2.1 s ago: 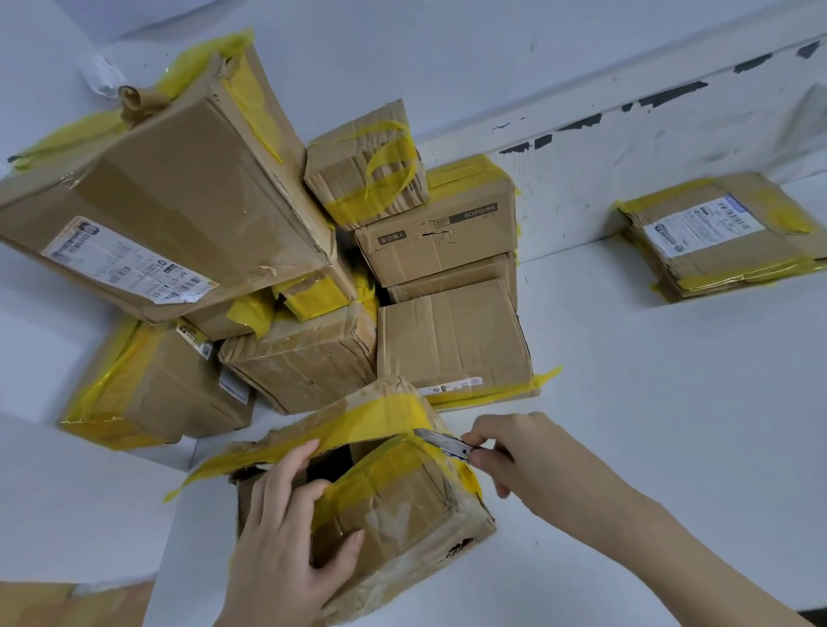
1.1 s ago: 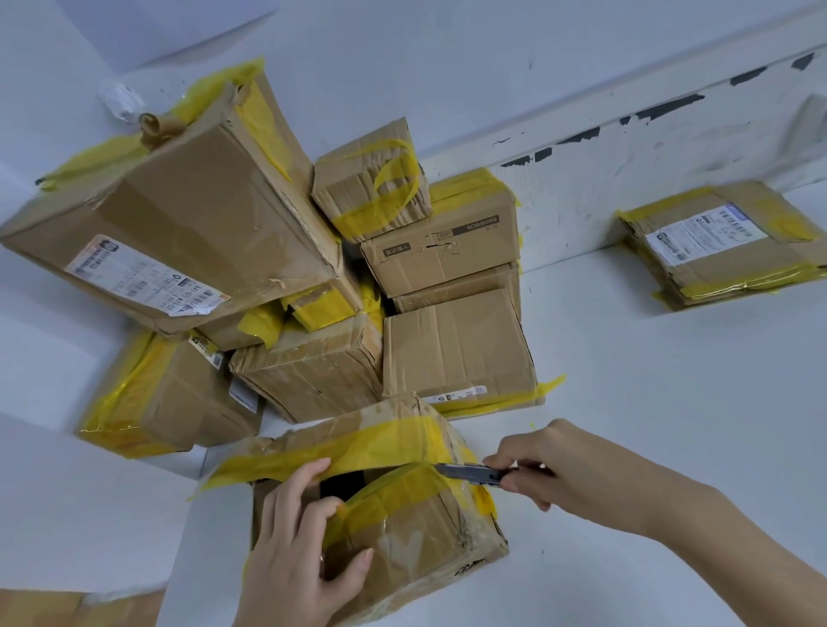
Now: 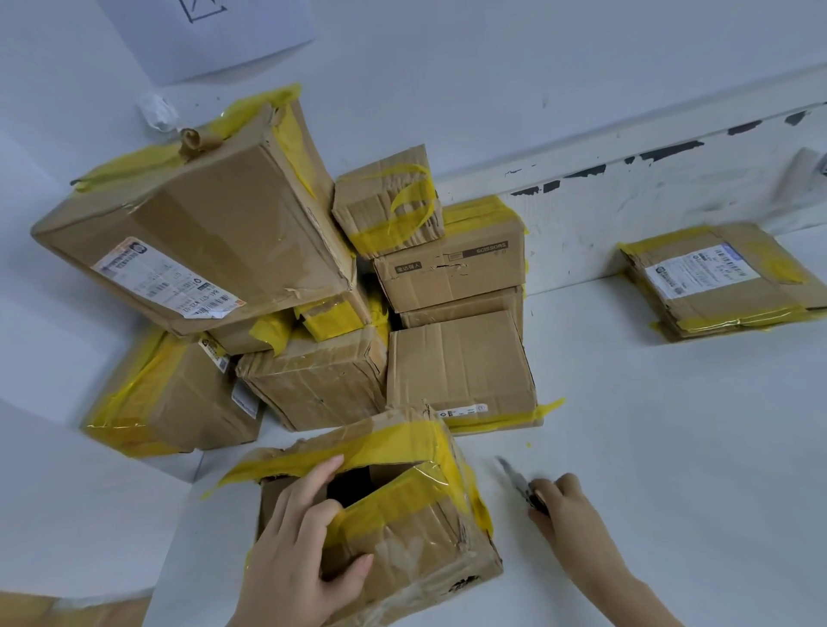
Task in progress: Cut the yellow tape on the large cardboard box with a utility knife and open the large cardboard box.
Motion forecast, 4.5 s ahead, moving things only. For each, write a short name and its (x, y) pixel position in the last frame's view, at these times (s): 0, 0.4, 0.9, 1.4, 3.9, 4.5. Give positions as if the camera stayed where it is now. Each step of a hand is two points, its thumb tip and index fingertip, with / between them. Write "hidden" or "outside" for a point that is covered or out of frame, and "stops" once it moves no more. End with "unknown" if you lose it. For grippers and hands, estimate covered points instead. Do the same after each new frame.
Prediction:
worn cardboard box with yellow tape: (381, 524) (376, 524) (373, 527) (375, 528) (366, 513) (383, 520)
black and silver utility knife: (522, 486) (463, 441) (461, 441) (455, 462) (548, 511) (548, 511)
left hand: (376, 535)/(346, 510) (375, 538)/(345, 512) (376, 534)/(347, 506) (379, 532)/(349, 505) outside/(382, 603) outside/(303, 559)
right hand: (530, 498)/(525, 484) (479, 442)/(458, 411) (501, 455)/(479, 429) (505, 482)/(470, 438) (414, 437)/(380, 437) (488, 517)/(440, 443)

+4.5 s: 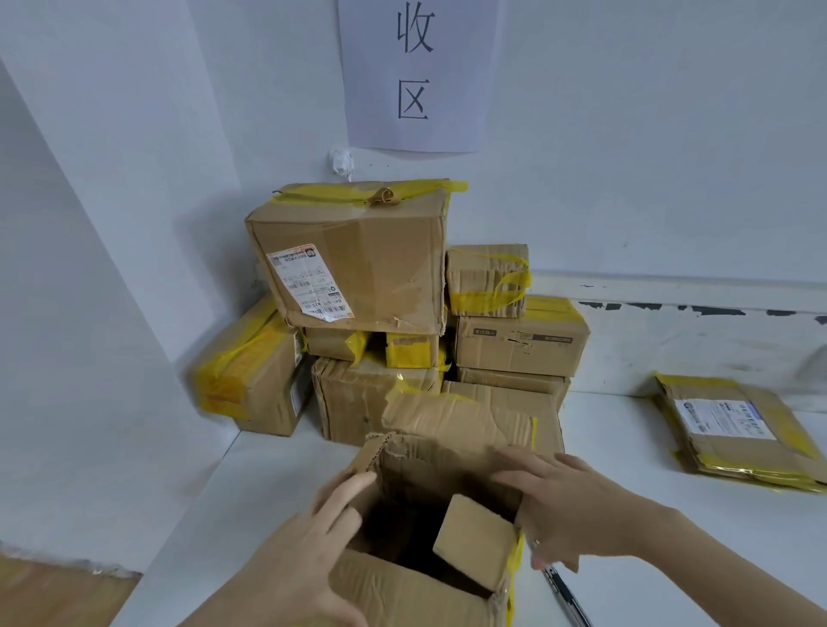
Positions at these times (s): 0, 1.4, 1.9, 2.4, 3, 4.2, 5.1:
worn cardboard box with yellow tape: (433, 530) (409, 534) (407, 564) (389, 527) (462, 552) (484, 588) (486, 597)
black and silver utility knife: (566, 597) (566, 597) (566, 597) (566, 597) (555, 570) hidden hidden
left hand: (394, 601)/(356, 541) (338, 557)/(330, 513) (300, 497)/(302, 519) (379, 472)/(373, 417) (415, 511)/(361, 462) (458, 511)/(430, 453) (454, 514)/(431, 449)
right hand: (522, 558)/(487, 484) (485, 533)/(501, 517) unknown

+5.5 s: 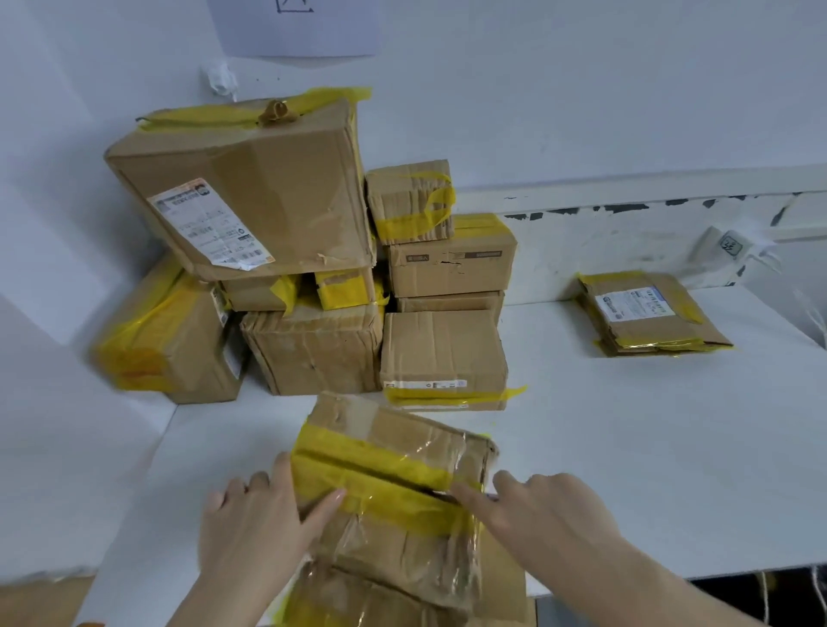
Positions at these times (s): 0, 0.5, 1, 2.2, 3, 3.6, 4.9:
worn cardboard box with yellow tape: (394, 511) (366, 490) (399, 470) (377, 490) (353, 503) (379, 506) (379, 479)
black and silver utility knife: (447, 495) (466, 440) (480, 397) (475, 451) (381, 408) (391, 408) (447, 397)
left hand: (347, 478)/(285, 492) (337, 476)/(325, 410) (370, 474)/(347, 414) (364, 465)/(338, 415) (278, 478)/(271, 434) outside/(320, 562) (386, 497)/(362, 485)
right hand: (504, 493)/(435, 451) (466, 413)/(391, 415) (497, 396)/(469, 379) (532, 466)/(491, 432) (352, 436)/(376, 372) (388, 429)/(399, 427) (486, 405)/(465, 390)

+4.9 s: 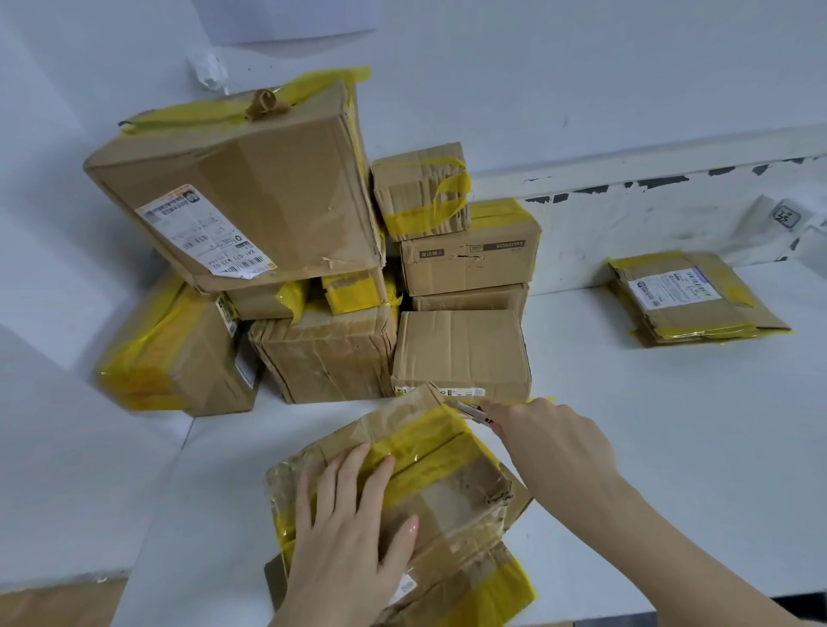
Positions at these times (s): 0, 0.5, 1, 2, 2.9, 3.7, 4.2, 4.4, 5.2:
worn cardboard box with yellow tape: (401, 504) (395, 507) (397, 511) (405, 506) (412, 543) (415, 556) (423, 570) (433, 554) (424, 542)
black and silver utility knife: (470, 411) (483, 428) (516, 458) (573, 470) (586, 511) stops
left hand: (408, 528)/(383, 509) (414, 524)/(386, 443) (416, 517)/(380, 443) (417, 513)/(384, 440) (398, 539)/(347, 495) (406, 521)/(359, 446) (405, 515)/(367, 436) (422, 535)/(351, 446) (392, 521)/(343, 424)
right hand: (515, 418)/(490, 401) (511, 421)/(517, 441) (537, 444)/(534, 458) (588, 498)/(581, 468) (390, 484)/(430, 402) (408, 468)/(427, 399) (482, 478)/(508, 375) (506, 479)/(523, 403) (497, 459)/(477, 407)

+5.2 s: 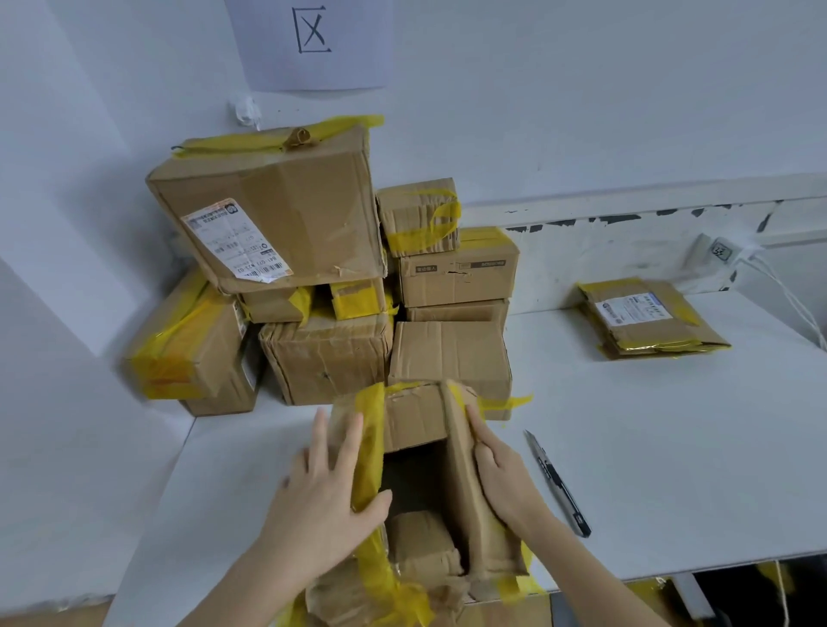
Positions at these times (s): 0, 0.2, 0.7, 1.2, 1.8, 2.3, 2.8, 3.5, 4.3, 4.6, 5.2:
worn cardboard box with yellow tape: (420, 504) (418, 502) (422, 468) (398, 452) (394, 458) (388, 462) (389, 454) (388, 458) stops
black and silver utility knife: (558, 485) (558, 485) (558, 485) (554, 468) (490, 422) (508, 434) (491, 450) (483, 445) (496, 427) (488, 441) (496, 448)
left hand: (393, 482)/(354, 397) (404, 523)/(429, 443) (420, 510)/(380, 476) (401, 430)/(368, 454) (388, 429)/(357, 443) (388, 430)/(359, 443) (389, 424)/(361, 438) (391, 428)/(362, 440) (394, 428)/(372, 433) stops
right hand: (482, 439)/(465, 394) (443, 416)/(415, 386) (470, 313)/(450, 301) (542, 483)/(558, 481) (486, 433)/(471, 421) (515, 438)/(506, 446) (508, 472)/(496, 459) (506, 468)/(489, 448) (504, 434)/(493, 429) (502, 449)/(502, 456) (504, 462)/(497, 460)

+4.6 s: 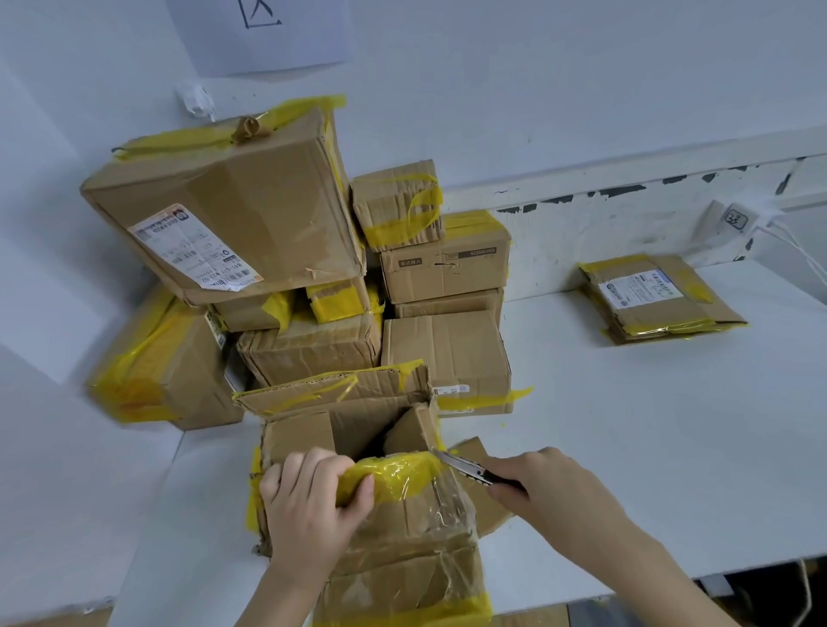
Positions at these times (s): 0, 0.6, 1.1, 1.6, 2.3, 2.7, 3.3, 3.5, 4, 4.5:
worn cardboard box with yellow tape: (368, 494) (372, 491) (385, 485) (385, 484) (377, 498) (355, 490) (366, 475) (372, 465) (360, 483) (361, 482)
black and silver utility knife: (473, 471) (482, 478) (518, 457) (540, 453) (534, 463) stops
left hand: (369, 458)/(348, 462) (369, 453)/(347, 460) (364, 466)/(337, 466) (366, 466)/(335, 462) (355, 474)/(328, 466) (356, 547)/(362, 532) (371, 543)/(387, 482) (344, 545)/(318, 492) (243, 593)/(251, 537) (326, 539)/(178, 475)
right hand: (495, 466)/(495, 473) (497, 482)/(490, 476) (529, 469)/(511, 449) (561, 484)/(553, 443) (439, 558)/(397, 479) (442, 542)/(425, 521) (448, 496)/(420, 491) (432, 486)/(364, 487) (486, 470)/(460, 439) (479, 461)/(448, 437)

